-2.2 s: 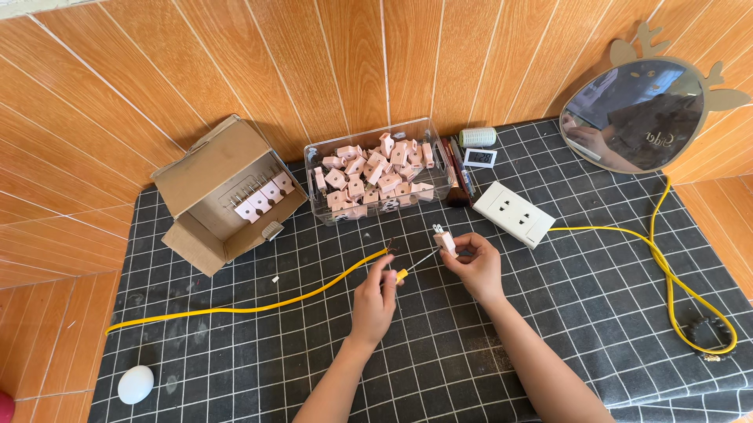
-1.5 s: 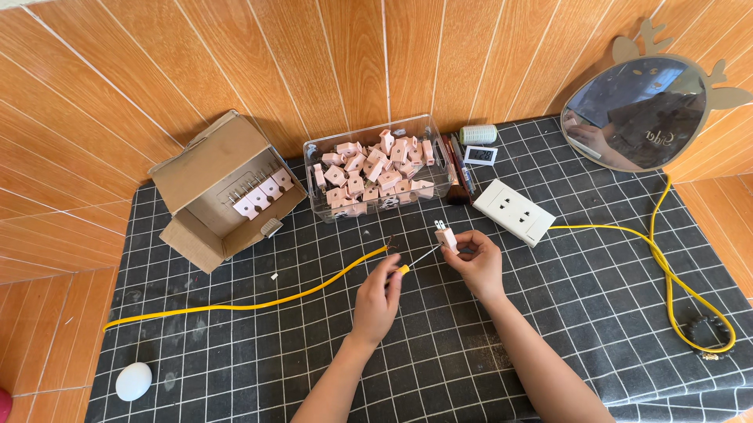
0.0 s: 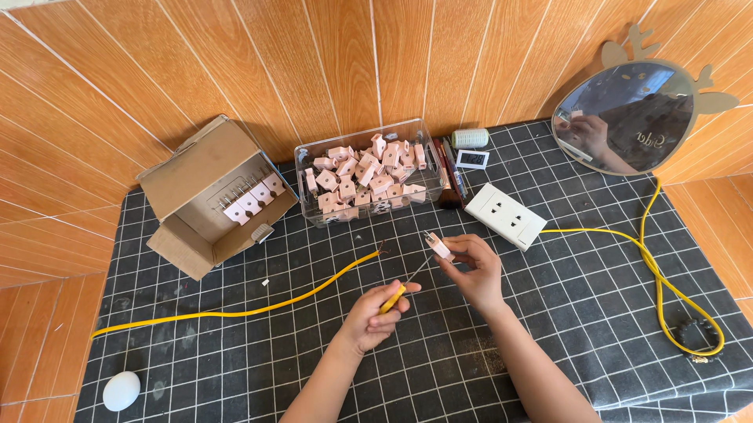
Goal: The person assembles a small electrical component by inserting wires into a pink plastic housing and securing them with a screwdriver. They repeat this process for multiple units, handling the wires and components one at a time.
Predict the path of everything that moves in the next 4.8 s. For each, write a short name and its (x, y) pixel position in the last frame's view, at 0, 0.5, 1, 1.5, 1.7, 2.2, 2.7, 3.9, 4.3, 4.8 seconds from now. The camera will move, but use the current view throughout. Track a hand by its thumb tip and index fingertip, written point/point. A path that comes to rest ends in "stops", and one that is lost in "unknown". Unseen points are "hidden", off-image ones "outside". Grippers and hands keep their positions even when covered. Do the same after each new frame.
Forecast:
pink two-pin plug: (439, 247) (437, 251) (442, 243) (354, 273) (237, 235) hidden hidden (219, 232) stops
pink two-pin plug: (414, 193) (414, 193) (414, 193) (414, 193) (414, 193) (414, 193) (414, 193) (422, 197) (418, 184) (427, 216)
left hand: (396, 283)/(419, 287) (404, 294)/(407, 278) (398, 289)/(399, 279) (349, 285)/(345, 276) (231, 245)/(228, 242) (216, 226)/(211, 225) (218, 223)/(205, 213) (424, 205)/(426, 191) (427, 193)/(428, 180) (414, 268)/(429, 254)
right hand: (438, 259)/(444, 248) (437, 263)/(439, 255) (436, 256)/(445, 242) (397, 308)/(392, 278) (396, 307)/(391, 289) (393, 304)/(387, 295) (394, 306)/(387, 298) (396, 298)/(391, 293) (398, 296)/(393, 289) (439, 247)/(416, 256)

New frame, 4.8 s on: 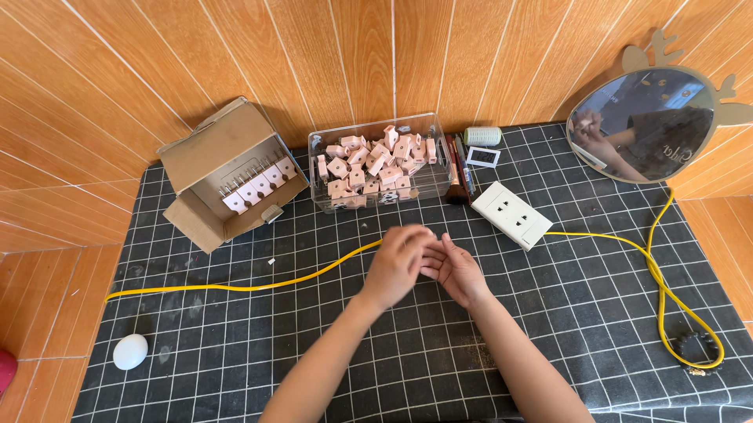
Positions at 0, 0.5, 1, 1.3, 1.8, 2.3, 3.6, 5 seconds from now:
yellow-handled screwdriver: (397, 271) (399, 272) (400, 244) (406, 257) (404, 254) (404, 253) (400, 250) (399, 257)
pink two-pin plug: (435, 204) (441, 236) (450, 231) (448, 235) (449, 237) (449, 232) (445, 233) (449, 238)
left hand: (419, 252)/(435, 239) (387, 289)/(394, 273) (394, 254)/(391, 236) (404, 266)/(400, 255) (397, 265)/(398, 255) (397, 262)/(396, 252) (395, 255)/(396, 243) (386, 259)/(399, 255)
right hand: (445, 235)/(421, 243) (454, 233)/(438, 224) (463, 234)/(448, 215) (462, 235)/(448, 216) (463, 239)/(448, 219) (462, 237)/(450, 216) (450, 239)/(449, 217) (451, 243)/(450, 222)

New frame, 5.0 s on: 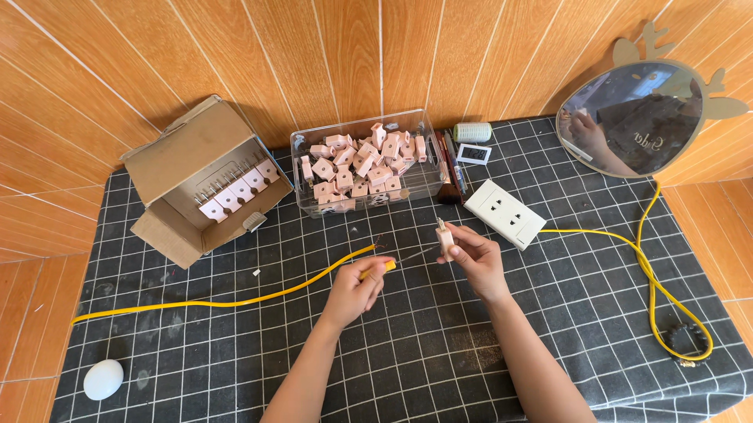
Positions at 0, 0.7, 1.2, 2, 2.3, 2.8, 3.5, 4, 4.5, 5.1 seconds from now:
left hand: (381, 266)/(394, 262) (397, 276)/(398, 263) (397, 274)/(399, 261) (389, 270)/(396, 267) (378, 261)/(394, 273) (394, 272)/(391, 259) (400, 276)/(400, 263) (398, 276)/(396, 264) (393, 270)/(393, 253) (384, 263)/(396, 264)
right hand: (447, 247)/(446, 224) (464, 235)/(446, 217) (462, 238)/(446, 219) (445, 251)/(449, 225) (442, 256)/(445, 227) (459, 233)/(449, 219) (465, 238)/(441, 223) (459, 242)/(440, 225) (450, 245)/(445, 224) (442, 249)/(445, 225)

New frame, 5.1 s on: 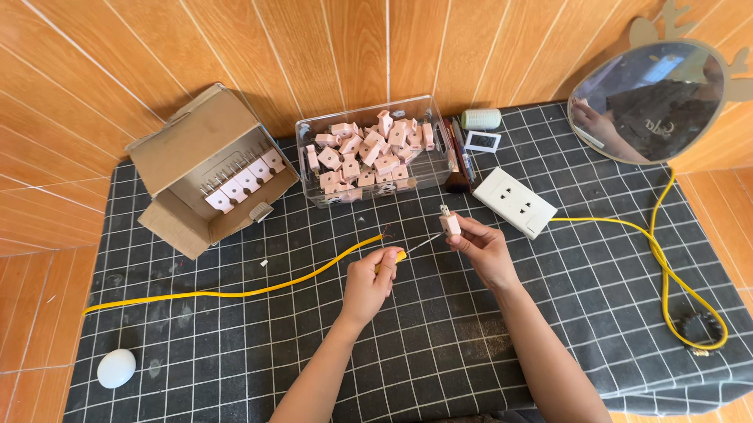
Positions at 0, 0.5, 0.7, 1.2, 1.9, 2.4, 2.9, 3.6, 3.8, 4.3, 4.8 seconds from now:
left hand: (392, 253)/(403, 254) (405, 259)/(411, 252) (397, 252)/(411, 260) (395, 256)/(402, 250) (403, 264)/(399, 245) (408, 265)/(408, 253) (407, 266)/(412, 254) (403, 264)/(406, 249) (404, 262)/(410, 254) (397, 258)/(403, 253) (396, 257)/(400, 245)
right hand: (450, 238)/(453, 214) (452, 237)/(456, 209) (453, 247)/(458, 214) (451, 242)/(458, 210) (464, 222)/(456, 206) (472, 223)/(454, 208) (470, 227)/(452, 210) (457, 236)/(460, 209) (459, 238)/(464, 209) (453, 239)/(460, 209) (450, 239)/(458, 210)

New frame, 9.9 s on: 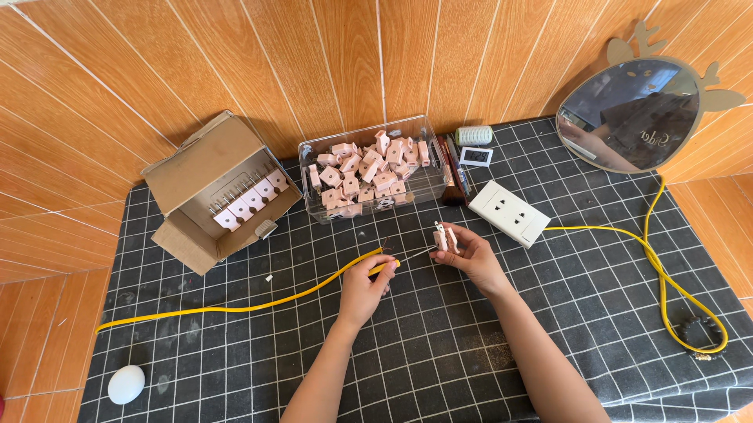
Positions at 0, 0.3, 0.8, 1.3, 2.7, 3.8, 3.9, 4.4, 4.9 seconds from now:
yellow-handled screwdriver: (399, 262) (398, 262) (396, 263) (386, 259) (384, 259) (397, 267) stops
pink two-pin plug: (448, 240) (447, 239) (448, 241) (443, 249) (469, 235) (474, 235) (474, 235) (472, 238) (472, 222)
pink plug cover half: (440, 240) (438, 243) (431, 243) (421, 241) (404, 235) stops
small metal plug pin: hidden hidden (442, 230) (433, 245) stops
left hand: (394, 264)/(394, 260) (391, 263)/(392, 260) (391, 263)/(392, 259) (384, 261)/(381, 258) (382, 258)/(375, 259) (394, 264)/(391, 268) stops
right hand: (435, 256)/(439, 223) (441, 245)/(439, 225) (445, 244)/(443, 230) (437, 248)/(438, 238) (464, 236)/(468, 227) (432, 256)/(432, 242) (436, 252)/(434, 249) (465, 247)/(472, 225) (469, 227)/(474, 218)

